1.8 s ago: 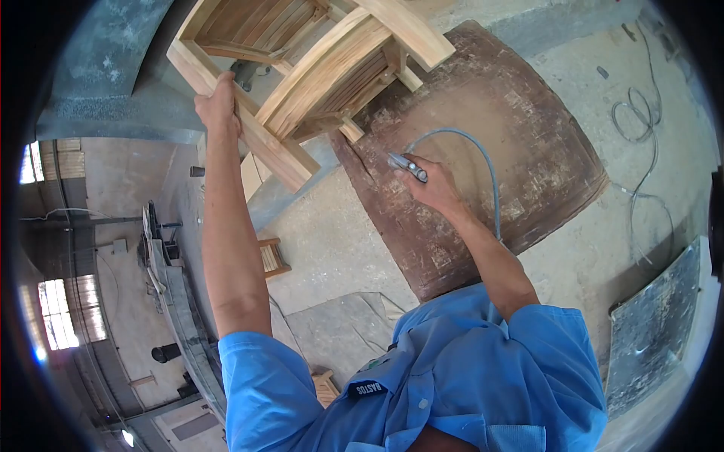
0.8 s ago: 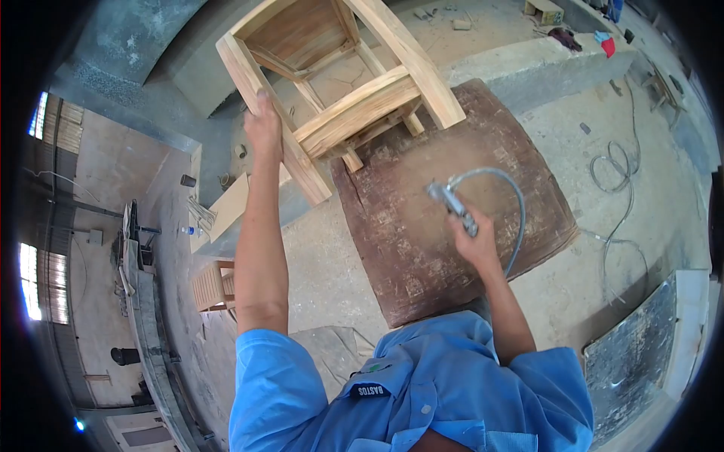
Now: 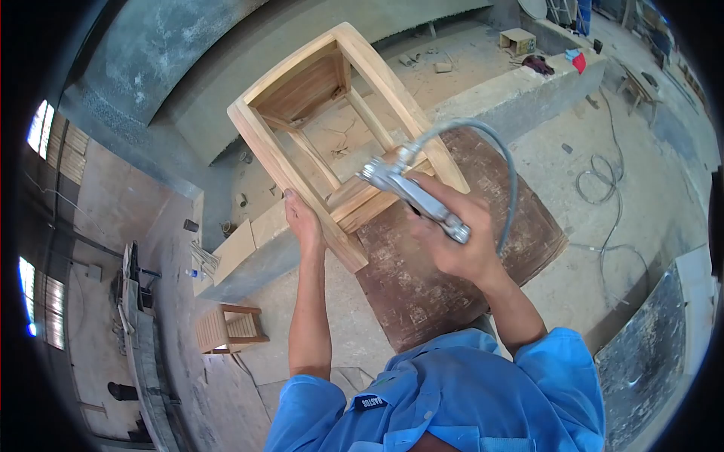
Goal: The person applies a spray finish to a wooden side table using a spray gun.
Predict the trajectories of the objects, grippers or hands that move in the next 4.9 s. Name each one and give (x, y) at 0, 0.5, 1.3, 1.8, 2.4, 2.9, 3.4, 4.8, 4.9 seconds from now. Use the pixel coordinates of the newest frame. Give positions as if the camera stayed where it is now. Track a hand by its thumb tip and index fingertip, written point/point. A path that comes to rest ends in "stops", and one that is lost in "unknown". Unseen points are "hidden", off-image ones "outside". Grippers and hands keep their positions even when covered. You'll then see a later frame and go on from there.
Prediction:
slatted wooden side table: (337, 141) (345, 142) (366, 156) (376, 165) (379, 163) (376, 162) (376, 165) (408, 212) (407, 213)
metal spray gun with hose: (414, 197) (374, 162) (512, 131) (477, 94) (500, 135) (505, 185) (456, 88) (568, 250) (564, 257)
left hand: (287, 191)/(296, 187) (293, 204)/(305, 196) (307, 219)/(320, 213) (308, 224)/(317, 221) (307, 221)/(308, 216) (308, 211)/(315, 210) (312, 211)/(327, 212) (344, 290)/(349, 272) (345, 279)/(342, 271)
right hand: (406, 227)/(412, 176) (359, 174)/(371, 151) (498, 147)/(506, 115) (469, 99)/(471, 85) (494, 142)/(494, 132) (500, 192)/(501, 180) (442, 90)/(440, 88) (581, 240)/(564, 252) (577, 244)/(558, 258)

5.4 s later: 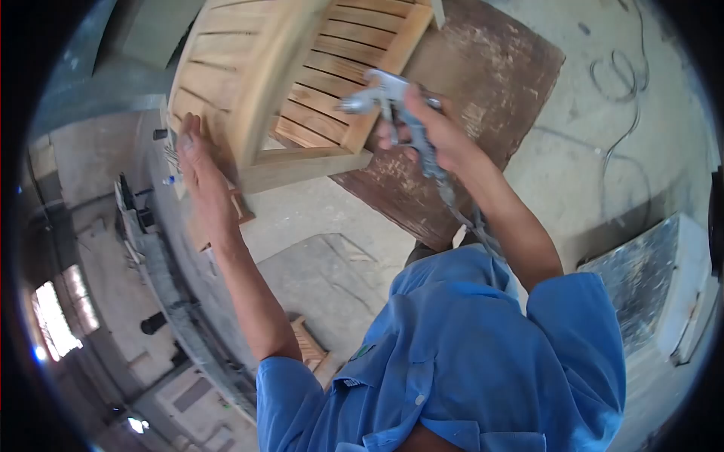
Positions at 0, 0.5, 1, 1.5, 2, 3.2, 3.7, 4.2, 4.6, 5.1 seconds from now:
slatted wooden side table: (288, 79) (292, 65) (298, 62) (316, 27) (316, 27) (316, 27) (316, 27) (316, 27) (316, 27) (329, 25)
metal spray gun with hose: (390, 104) (354, 64) (403, 86) (412, 215) (591, 197) (387, 219) (404, 123) (426, 109) (411, 116) (475, 164)
left hand: (190, 133)/(189, 117) (190, 111)/(186, 99) (190, 102)/(186, 91) (279, 173)/(293, 166) (350, 244)/(351, 240) (366, 273)/(367, 269) (384, 292)/(384, 290) (396, 285)/(393, 281) (332, 238)/(330, 231) (247, 111)/(243, 110)
right hand: (410, 84)/(383, 107) (356, 45)/(340, 70) (401, 80)/(394, 97) (420, 238)/(410, 196) (594, 234)/(583, 175) (386, 244)/(378, 201) (411, 142)/(391, 109) (422, 120)/(415, 107) (408, 133)/(403, 113) (469, 173)/(474, 157)

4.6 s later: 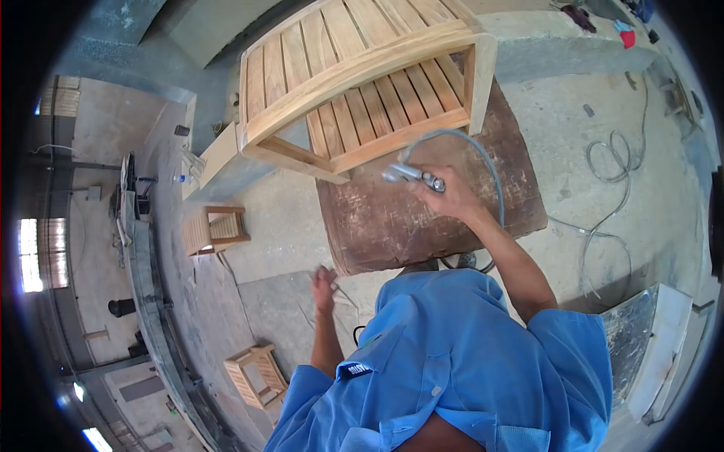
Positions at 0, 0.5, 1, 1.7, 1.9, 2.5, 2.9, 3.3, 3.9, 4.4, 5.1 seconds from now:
slatted wooden side table: (364, 81) (364, 84) (358, 84) (343, 89) (344, 90) (352, 91) (358, 91) (361, 90) (339, 98) stops
metal spray gun with hose: (413, 175) (459, 224) (494, 163) (436, 149) (380, 183) (408, 140) (424, 173) (411, 123) (345, 138) (350, 119) (375, 122)
left hand: (322, 270)/(321, 265) (280, 137)/(275, 136) (278, 142)/(272, 141) (279, 145)/(274, 141) (279, 146)/(274, 141) (278, 143)/(273, 140) (276, 140)/(272, 137) (277, 140)/(271, 136) (278, 145)/(273, 141) (278, 144)/(270, 140) (272, 134)/(265, 130)
right hand: (408, 187)/(407, 171) (453, 230)/(459, 218) (484, 168)/(496, 157) (420, 155)/(440, 141) (369, 189)/(385, 170) (393, 153)/(411, 135) (409, 181)/(427, 165) (395, 128)/(415, 117) (330, 144)/(340, 133) (330, 126)/(347, 116) (358, 125)/(378, 114)

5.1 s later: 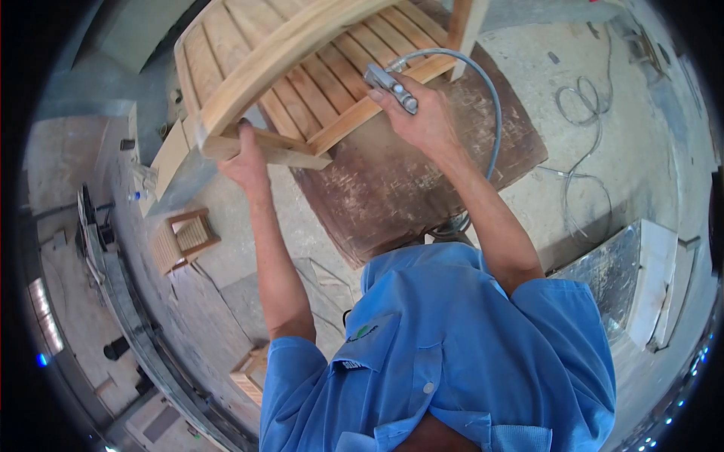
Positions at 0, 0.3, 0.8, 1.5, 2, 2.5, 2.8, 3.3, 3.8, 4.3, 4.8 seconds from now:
slatted wooden side table: (328, 62) (310, 34) (308, 8) (308, 7) (283, 2) (282, 3) (282, 3) (293, 9) (306, 6) outside outside
metal spray gun with hose: (391, 87) (465, 39) (570, 0) (535, 140) (509, 100) (484, 117) (408, 153) (516, 116) (279, 3) (300, 39) (299, 5)
left hand: (243, 120)/(232, 118) (196, 60)/(193, 68) (187, 30)/(188, 45) (200, 33)/(189, 45) (191, 34)/(182, 51) (192, 35)/(184, 52) (193, 34)/(186, 49) (195, 33)/(185, 48) (204, 46)/(197, 51) (215, 32)/(209, 36) (215, 28)/(211, 32)
right hand: (373, 93)/(388, 77) (443, 45)/(462, 29) outside (535, 146)/(529, 131) (515, 104)/(497, 100) (477, 126)/(477, 109) (404, 164)/(399, 138) (511, 121)/(499, 118) (258, 11)/outside (285, 43)/(302, 38) (284, 17)/outside

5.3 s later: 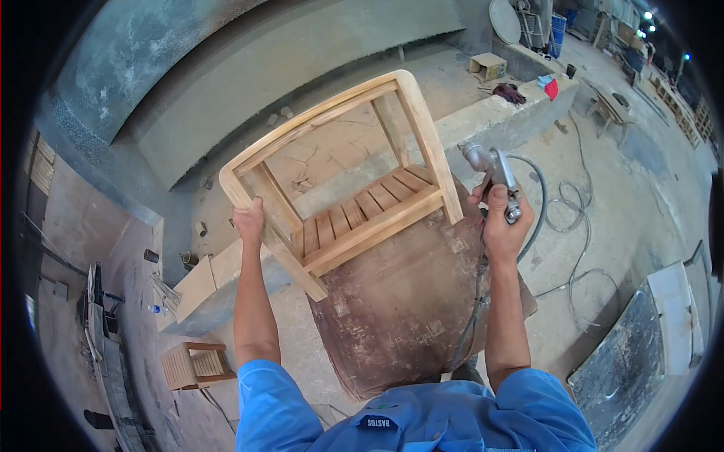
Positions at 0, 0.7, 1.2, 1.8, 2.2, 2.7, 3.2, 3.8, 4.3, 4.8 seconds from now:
slatted wooden side table: (342, 181) (357, 203) (376, 212) (368, 227) (374, 230) (379, 224) (417, 221) (459, 218) (461, 240) (461, 235)
metal spray gun with hose: (496, 175) (428, 337) (491, 308) (424, 312) (381, 327) (477, 317) (569, 332) (555, 288) (519, 335) (552, 299)
brown square turntable platform: (413, 288) (413, 288) (413, 288) (413, 288) (413, 288) (413, 288) (446, 312) (461, 303) (471, 303) (467, 300)
left hand: (257, 199)/(252, 201) (281, 255)/(268, 253) (301, 283)/(290, 282) (303, 287)/(292, 286) (302, 284)/(288, 284) (295, 272)/(286, 272) (365, 283)/(325, 270) (504, 245)/(471, 212) (498, 264)/(470, 227) (495, 269)/(474, 233)
right hand: (498, 182)/(487, 177) (424, 351)/(423, 326) (483, 316)/(492, 296) (416, 324)/(425, 304) (374, 340)/(382, 318) (470, 328)/(478, 310) (566, 339)/(566, 324) (551, 295)/(550, 282) (519, 346)/(514, 326) (549, 304)/(548, 290)

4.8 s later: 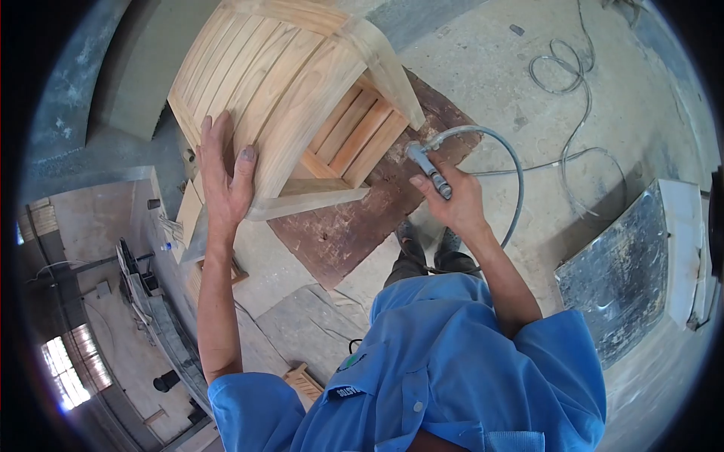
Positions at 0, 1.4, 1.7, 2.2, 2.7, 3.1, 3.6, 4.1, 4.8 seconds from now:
metal spray gun with hose: (430, 169) (493, 393) (550, 402) (531, 272) (556, 268) (484, 412) (414, 318) (429, 301) (473, 279)
brown square turntable platform: (356, 167) (338, 164) stops
left hand: (248, 147)/(226, 115) (367, 342)/(365, 339) (389, 335)/(386, 331) (407, 347)/(404, 341) (412, 308)/(414, 307) (398, 340)/(396, 336) (433, 369)/(433, 365) (414, 360)/(413, 355) (303, 210)/(277, 195)
right hand: (413, 178)/(429, 156) (480, 413)/(498, 372) (533, 418)/(563, 384) (523, 286)/(532, 260) (544, 284)/(556, 246) (480, 415)/(490, 411) (412, 332)/(406, 307) (424, 317)/(422, 286) (454, 295)/(464, 259)

